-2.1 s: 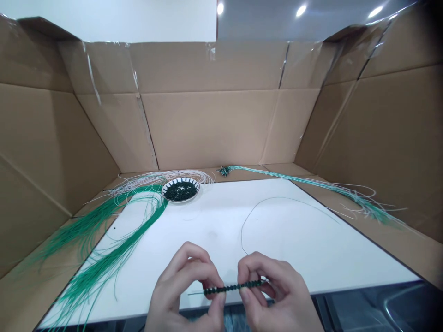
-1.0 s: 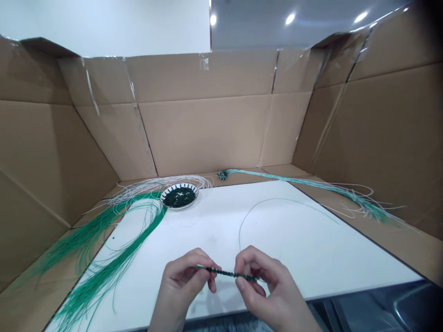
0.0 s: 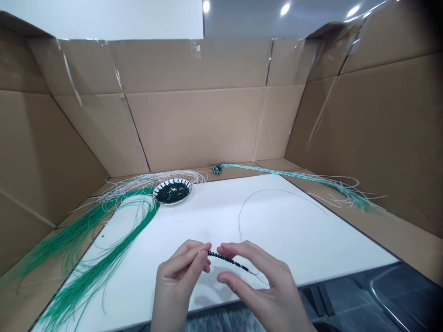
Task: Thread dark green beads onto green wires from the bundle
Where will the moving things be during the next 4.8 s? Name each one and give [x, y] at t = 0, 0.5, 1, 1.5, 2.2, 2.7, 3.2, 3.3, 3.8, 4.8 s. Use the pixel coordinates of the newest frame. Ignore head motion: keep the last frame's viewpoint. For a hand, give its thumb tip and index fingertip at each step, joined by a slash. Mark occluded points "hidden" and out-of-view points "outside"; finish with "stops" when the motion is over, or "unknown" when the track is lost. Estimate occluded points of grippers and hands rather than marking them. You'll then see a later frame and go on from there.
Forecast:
green wire strung with dark green beads: [230, 261] [236, 266] [234, 269] [227, 265] [238, 270] [230, 277] [238, 272] [234, 276] [224, 258] [207, 185]
left hand: [208, 250]/[210, 250] [215, 252]/[220, 265] [216, 253]/[222, 260] [207, 246]/[210, 250] [222, 272]/[220, 276] [226, 277]/[224, 274] [233, 273]/[229, 273] [232, 274]/[229, 275] [210, 263]/[204, 263] [200, 185]/[197, 186]
right hand: [222, 269]/[221, 256] [222, 264]/[216, 263] [223, 261]/[219, 265] [223, 263]/[222, 254] [223, 264]/[221, 277] [231, 273]/[227, 287] [235, 274]/[225, 276] [234, 278]/[226, 285] [238, 266]/[234, 254] unknown

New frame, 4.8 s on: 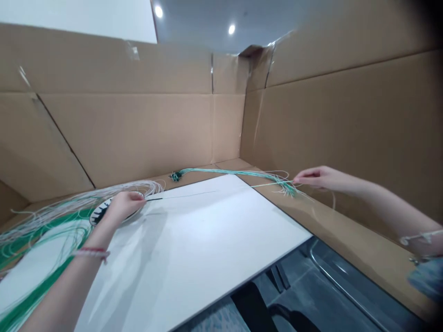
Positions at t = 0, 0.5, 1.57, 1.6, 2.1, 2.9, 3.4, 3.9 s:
green wire strung with dark green beads: [156, 199] [179, 166] hidden hidden hidden hidden hidden hidden
left hand: [147, 200]/[144, 202] [174, 168]/[171, 167] unknown

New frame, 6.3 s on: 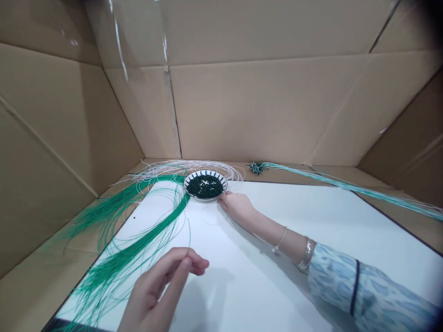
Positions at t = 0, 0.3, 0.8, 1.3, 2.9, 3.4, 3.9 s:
bare thin green wire: [189, 245] [196, 240] [210, 252] [222, 251] [321, 242] hidden hidden
left hand: [188, 252]/[196, 266] [191, 250]/[200, 253] [208, 259]/[212, 261] [221, 259]/[229, 279] [193, 213]/[194, 205] [189, 208]/[190, 201] [256, 279]/[260, 275]
right hand: [220, 207]/[220, 200] [220, 206]/[221, 201] [218, 251]/[219, 255] [223, 236]/[231, 243] unknown

